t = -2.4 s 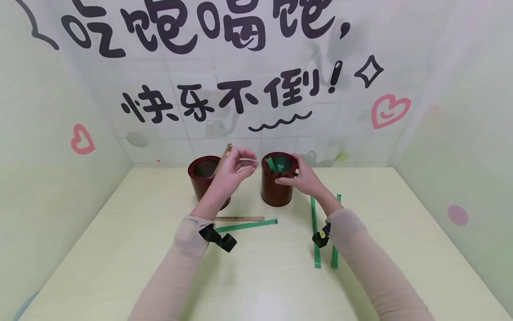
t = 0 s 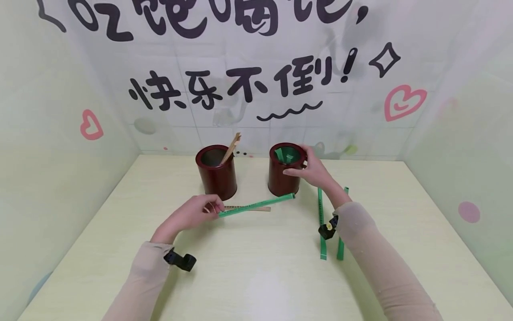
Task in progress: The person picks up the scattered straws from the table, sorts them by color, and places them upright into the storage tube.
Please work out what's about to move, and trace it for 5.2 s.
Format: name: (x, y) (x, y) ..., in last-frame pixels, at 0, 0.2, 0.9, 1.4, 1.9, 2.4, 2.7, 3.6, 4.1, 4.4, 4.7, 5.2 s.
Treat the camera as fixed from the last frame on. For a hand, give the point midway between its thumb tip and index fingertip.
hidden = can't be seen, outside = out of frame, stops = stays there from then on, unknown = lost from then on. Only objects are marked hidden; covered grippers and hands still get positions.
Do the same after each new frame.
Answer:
green wrapped straw: (253, 206) (258, 195) (270, 122) (288, 95) (278, 153) (277, 158) stops
left hand: (213, 214) (219, 207) (248, 157) (272, 133) (274, 141) (271, 152) (271, 158) (277, 162) stops

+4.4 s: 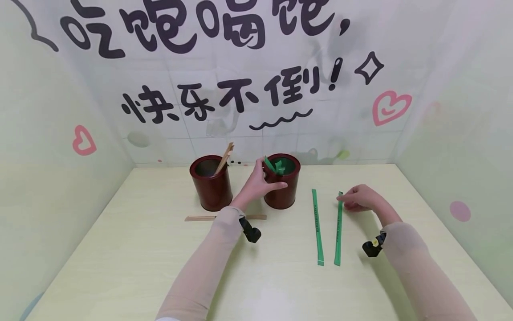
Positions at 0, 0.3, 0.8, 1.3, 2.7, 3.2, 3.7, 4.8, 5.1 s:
green wrapped straw: (339, 228) (339, 228) (342, 227) (340, 206) (342, 134) (316, 147) (297, 164) stops
right hand: (333, 201) (330, 211) (331, 211) (333, 188) (344, 130) (316, 143) (315, 152) (310, 208) (308, 218)

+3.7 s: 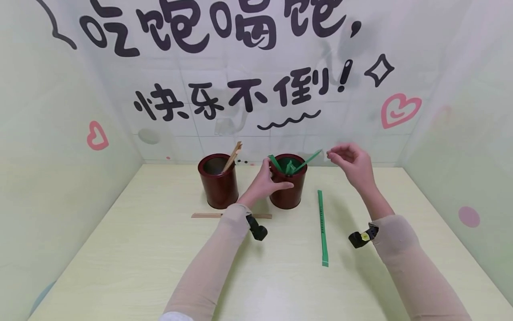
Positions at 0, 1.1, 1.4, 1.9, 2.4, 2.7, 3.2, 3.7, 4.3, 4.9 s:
green wrapped straw: (323, 228) (323, 228) (324, 229) (323, 202) (329, 153) (331, 143) (323, 140) (313, 152) (304, 164) (301, 167)
right hand: (323, 152) (317, 209) (314, 218) (318, 194) (324, 154) (325, 142) (316, 142) (311, 147) (304, 156) (304, 161)

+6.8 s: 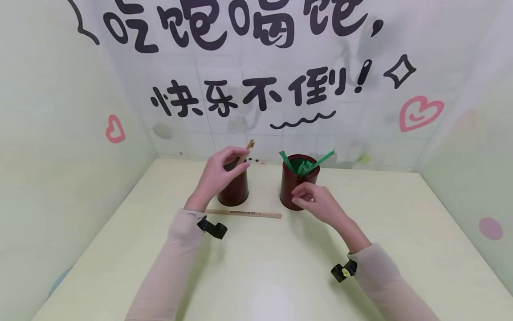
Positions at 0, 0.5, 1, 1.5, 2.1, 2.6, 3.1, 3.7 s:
brown paper-wrapped straw: (241, 213) (241, 213) (241, 213) (240, 213) (243, 217) (248, 204) (248, 179) (250, 132)
left hand: (242, 158) (221, 150) (218, 159) (218, 161) stops
right hand: (286, 198) (273, 202) (262, 205) (241, 211) (246, 218) (253, 208) (261, 186) (237, 146)

